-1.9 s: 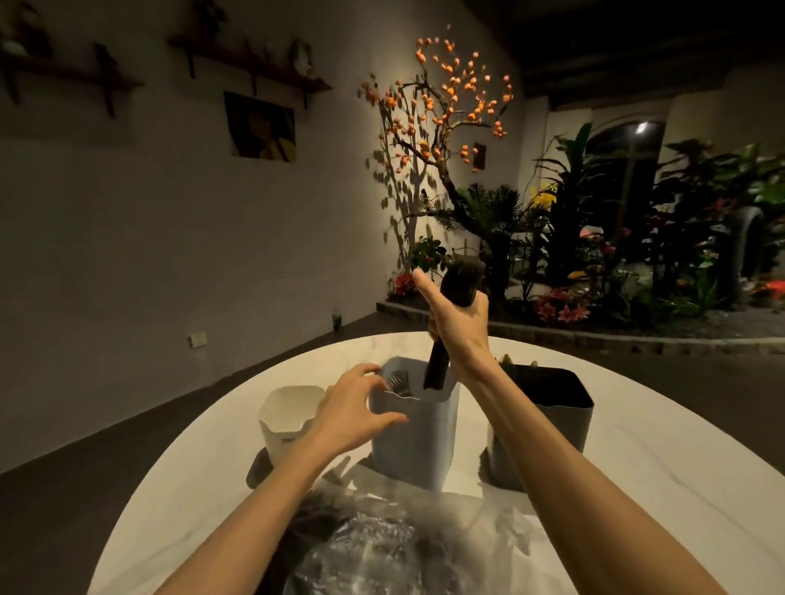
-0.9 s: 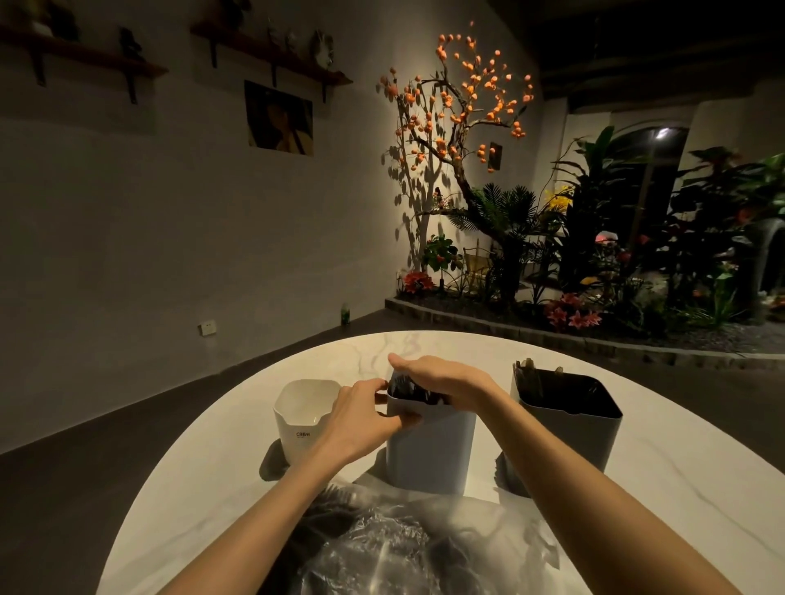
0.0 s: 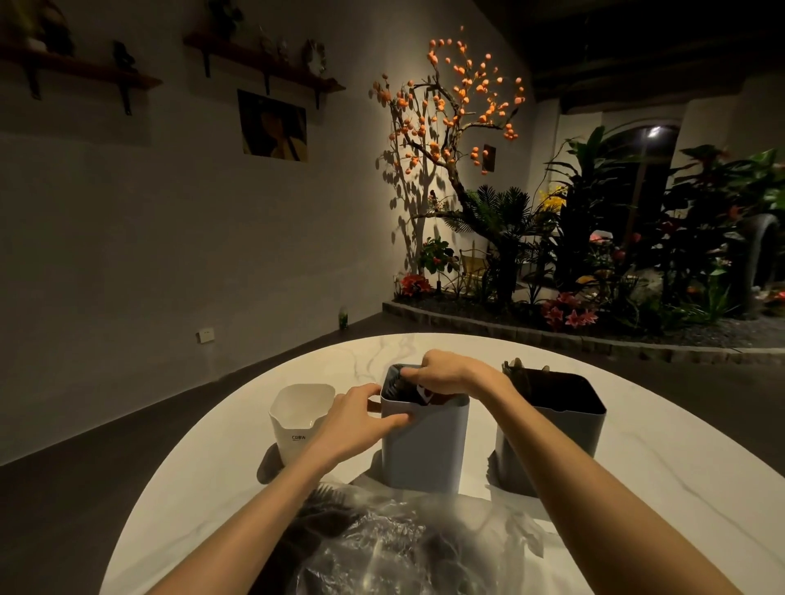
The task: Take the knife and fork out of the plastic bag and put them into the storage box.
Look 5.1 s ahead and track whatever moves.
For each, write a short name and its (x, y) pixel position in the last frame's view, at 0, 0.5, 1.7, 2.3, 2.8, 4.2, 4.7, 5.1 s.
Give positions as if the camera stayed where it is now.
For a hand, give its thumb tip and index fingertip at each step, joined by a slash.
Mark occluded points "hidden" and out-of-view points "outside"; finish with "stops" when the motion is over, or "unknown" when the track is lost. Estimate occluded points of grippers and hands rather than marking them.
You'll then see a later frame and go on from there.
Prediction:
clear plastic bag of cutlery: (399, 546) (399, 546) outside outside outside outside stops
bunch of dark plastic forks: hidden hidden (449, 582) (467, 550) (483, 562) (527, 539) (542, 557) (565, 543)
bunch of dark plastic knives: hidden hidden (449, 582) (467, 550) (483, 562) (515, 522) (532, 540) (560, 528)
left hand: (418, 414)/(392, 389) (483, 474)/(461, 441) outside/(409, 565) (435, 539)/(460, 515) (412, 536)/(429, 508) (524, 476)/(531, 491) (502, 445)/(502, 436) (458, 372)/(456, 368)
right hand: (399, 365)/(417, 385) (494, 466)/(506, 492) outside (458, 572)/(448, 552) (450, 566)/(447, 543) (496, 502)/(488, 529) (503, 507)/(496, 533) (527, 510)/(523, 534)

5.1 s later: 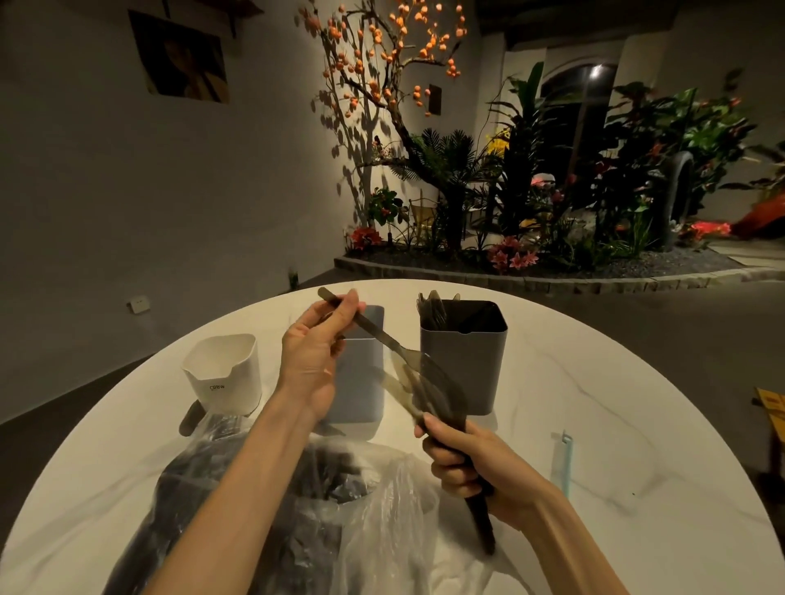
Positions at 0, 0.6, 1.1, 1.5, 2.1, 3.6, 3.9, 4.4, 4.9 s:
bunch of dark plastic forks: (454, 442) (486, 421) (471, 411) (456, 428) (470, 435) (455, 392) (479, 393) (484, 425) (493, 414)
bunch of dark plastic knives: (448, 429) (479, 406) (470, 398) (447, 416) (450, 417) (425, 398) (425, 396) (414, 408) (421, 395)
left hand: (354, 299)/(355, 297) (435, 466)/(438, 456) (468, 396)/(460, 347) (471, 428)/(463, 362) (467, 384)/(466, 385) (443, 367)/(454, 366) (435, 357)/(447, 360) (459, 382)/(439, 423) (457, 374)/(439, 423)
right hand: (422, 419)/(419, 440) (450, 381)/(428, 393) (449, 388)/(428, 391) (448, 396)/(428, 376) (413, 413)/(424, 423) (456, 382)/(439, 380) (472, 383)/(449, 385) (452, 388)/(459, 431) (466, 379)/(471, 430)

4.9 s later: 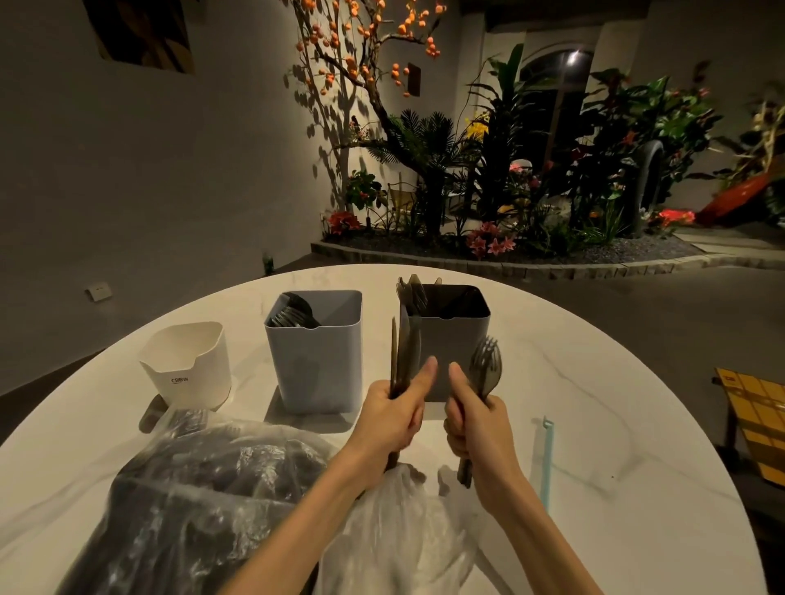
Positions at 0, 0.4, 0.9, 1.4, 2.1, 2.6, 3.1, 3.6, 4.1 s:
clear plastic bag of cutlery: (251, 503) (251, 503) (251, 503) (251, 503) (251, 503) (251, 503) (251, 503) outside outside
bunch of dark plastic forks: (477, 405) (373, 252) (289, 303) hidden hidden hidden hidden hidden hidden
bunch of dark plastic knives: (401, 386) (303, 308) (234, 314) (308, 338) (457, 270) (422, 295) (420, 294) hidden hidden
left hand: (440, 364)/(421, 416) (346, 289)/(336, 322) (276, 299)/(255, 340) (376, 338)/(365, 321) (398, 313)/(391, 284) (394, 327)/(380, 286) (378, 341)/(381, 312) (394, 571)/(343, 466) (267, 562)/(292, 565)
right hand: (449, 369)/(453, 421) (349, 216)/(359, 268) (263, 250)/(283, 257) (250, 198)/(295, 256) (435, 208)/(435, 243) (419, 249)/(412, 266) (411, 281)/(418, 266) (398, 539)/(391, 539) outside

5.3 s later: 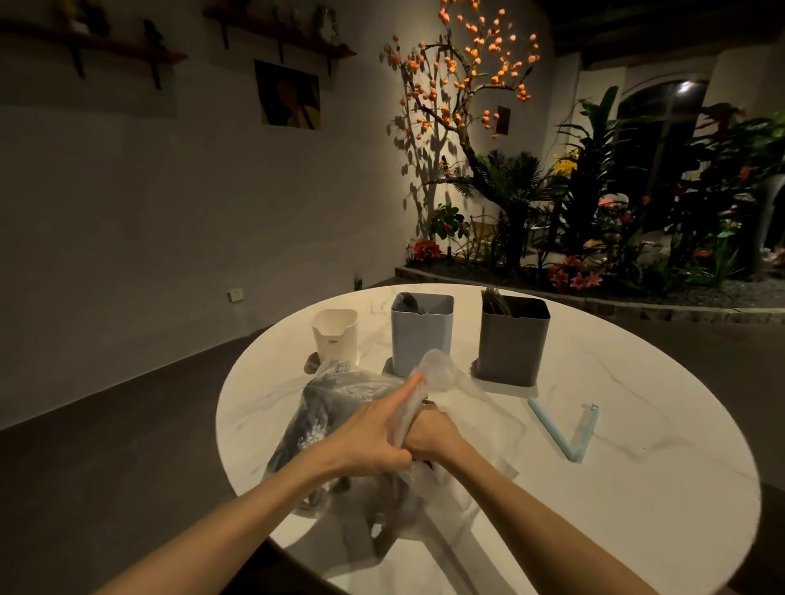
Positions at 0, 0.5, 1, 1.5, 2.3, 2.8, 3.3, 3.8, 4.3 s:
clear plastic bag of cutlery: (368, 448) (365, 431) (376, 452) (380, 450) (393, 456) (388, 419) stops
bunch of dark plastic forks: hidden (405, 423) (439, 422) (424, 416) (538, 355) (470, 370) (458, 359) (465, 354) (456, 346)
bunch of dark plastic knives: hidden (405, 423) (439, 422) (424, 416) (523, 353) (459, 359) (464, 368) (475, 367) (463, 358)
left hand: (413, 457)/(427, 365) (388, 441)/(392, 365) (415, 444)/(433, 362) (408, 422)/(388, 346) (435, 387)/(442, 383) (467, 324)/(477, 345) (463, 331)/(480, 334) (473, 341)/(491, 342) (468, 333)/(482, 340)
right hand: (404, 430)/(407, 412) (398, 418)/(397, 420) (384, 444)/(388, 426) (401, 407)/(398, 412) (525, 347)/(527, 370) (461, 354)/(464, 377) (467, 341)/(451, 367) (480, 347)/(463, 346) (506, 344)/(485, 354)

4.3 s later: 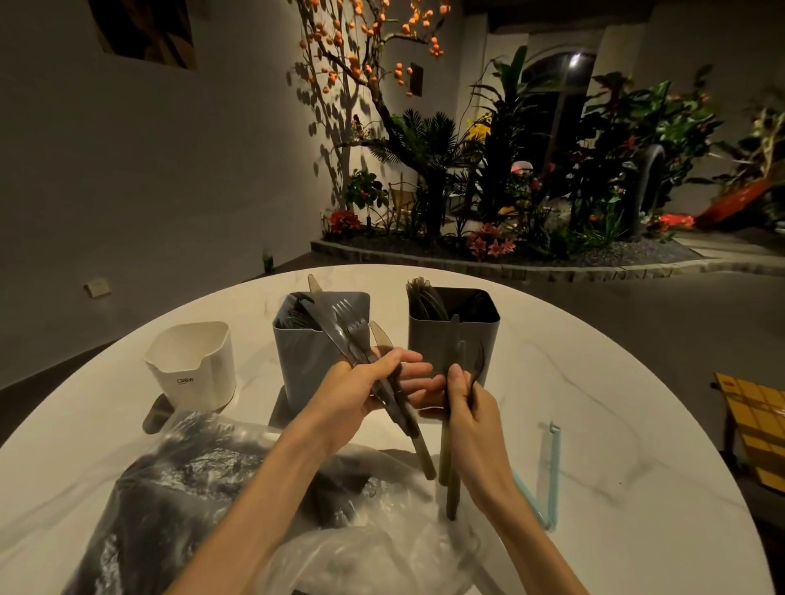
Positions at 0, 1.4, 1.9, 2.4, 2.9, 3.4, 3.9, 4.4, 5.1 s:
bunch of dark plastic forks: (380, 374) (466, 426) (445, 425) (465, 418) (456, 421) (464, 389) (331, 270) hidden hidden
bunch of dark plastic knives: (392, 393) (394, 391) (371, 374) (355, 364) (382, 434) (366, 421) (271, 351) (288, 341) (468, 223)
left hand: (397, 354)/(418, 362) (438, 361)/(440, 379) (421, 351)/(412, 362) (367, 311)/(384, 331) (439, 428)/(413, 449) (413, 378)/(391, 430) (327, 328)/(326, 354) (349, 352)/(349, 360) (419, 329)/(413, 300)
right hand: (452, 369)/(423, 384) (420, 394)/(436, 421) (398, 414)/(413, 433) (463, 363)/(440, 389) (415, 382)/(423, 418) (431, 351)/(437, 390) (308, 234)/(305, 272) (233, 276)/(259, 270) (451, 156)/(455, 195)

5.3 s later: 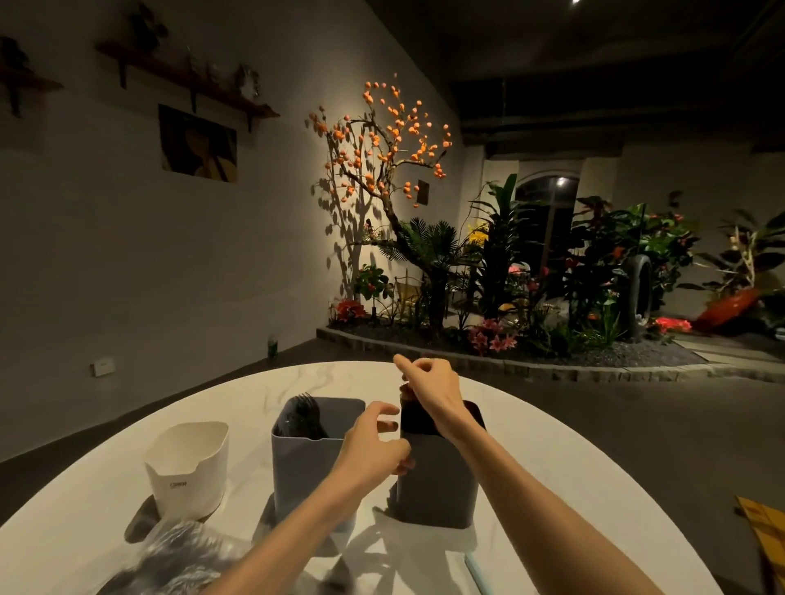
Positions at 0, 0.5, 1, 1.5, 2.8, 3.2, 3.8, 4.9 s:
clear plastic bag of cutlery: (184, 564) (184, 564) outside outside outside outside outside outside
left hand: (406, 445)/(399, 406) (395, 453)/(398, 424) outside outside outside/(95, 553) outside outside outside/(139, 588)
right hand: (398, 357)/(401, 382) (419, 356)/(415, 359) outside outside outside outside outside outside

